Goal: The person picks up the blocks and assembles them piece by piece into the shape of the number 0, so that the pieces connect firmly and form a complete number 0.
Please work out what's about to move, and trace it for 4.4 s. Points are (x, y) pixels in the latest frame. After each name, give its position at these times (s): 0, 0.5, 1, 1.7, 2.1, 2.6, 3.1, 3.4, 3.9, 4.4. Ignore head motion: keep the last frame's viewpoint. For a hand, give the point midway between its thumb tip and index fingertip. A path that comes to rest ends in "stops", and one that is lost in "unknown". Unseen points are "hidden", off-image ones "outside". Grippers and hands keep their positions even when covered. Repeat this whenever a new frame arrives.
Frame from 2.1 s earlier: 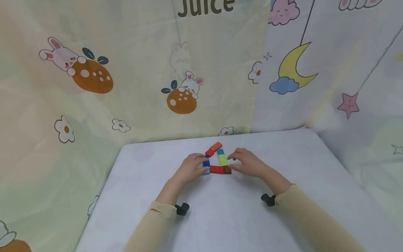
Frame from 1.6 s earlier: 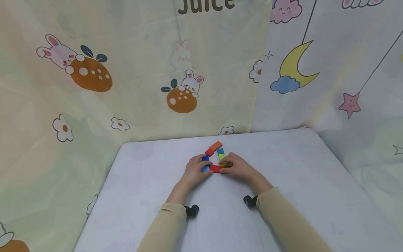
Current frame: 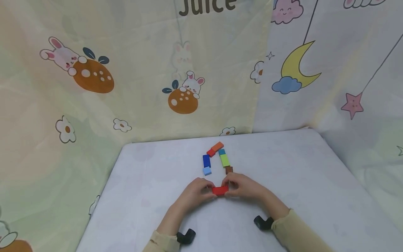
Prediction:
brown square block: (229, 169) (229, 169) (229, 169) (229, 169) (229, 170) (229, 170) (231, 175) (231, 179) stops
right hand: (224, 192) (224, 195) (223, 189) (227, 178) (232, 170) (233, 171) (235, 176) (234, 180) stops

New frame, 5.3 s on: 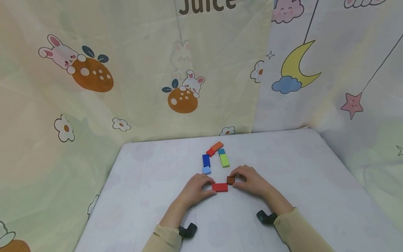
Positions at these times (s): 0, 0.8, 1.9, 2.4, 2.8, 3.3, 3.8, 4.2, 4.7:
light blue square block: (207, 170) (207, 170) (207, 171) (206, 170) (207, 175) (207, 181) stops
left hand: (218, 189) (216, 185) (206, 172) (206, 172) (207, 177) (207, 183) stops

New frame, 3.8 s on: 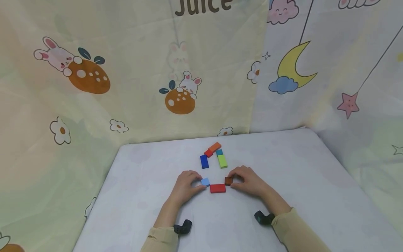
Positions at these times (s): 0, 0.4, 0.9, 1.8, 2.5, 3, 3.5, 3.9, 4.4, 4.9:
lime green rectangular block: (222, 161) (222, 161) (222, 161) (222, 161) (222, 162) (222, 162) (226, 167) stops
right hand: (230, 183) (230, 183) (230, 183) (231, 164) (225, 160) (226, 162) (228, 168) stops

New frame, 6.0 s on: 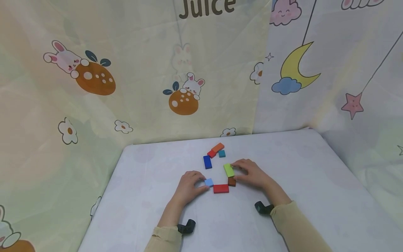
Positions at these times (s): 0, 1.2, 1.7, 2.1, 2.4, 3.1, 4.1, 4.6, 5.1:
dark blue rectangular block: (207, 162) (207, 162) (207, 162) (207, 162) (206, 163) (207, 170) (206, 171) hidden hidden
left hand: (209, 186) (205, 168) (208, 163) (207, 163) (206, 164) (206, 170) (208, 176) unknown

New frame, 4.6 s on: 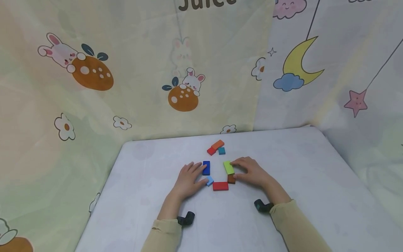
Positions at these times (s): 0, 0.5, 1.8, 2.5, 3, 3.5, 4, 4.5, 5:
right hand: (233, 171) (233, 171) (233, 171) (233, 171) (233, 171) (233, 171) (233, 171) (233, 165) (229, 149)

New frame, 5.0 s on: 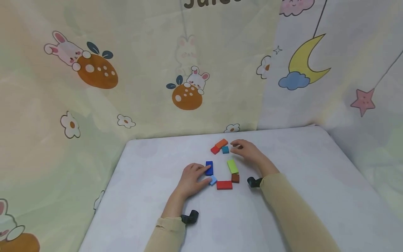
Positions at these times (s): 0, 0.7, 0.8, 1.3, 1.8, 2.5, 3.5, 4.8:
right hand: (233, 148) (229, 150) (229, 150) (231, 155) stops

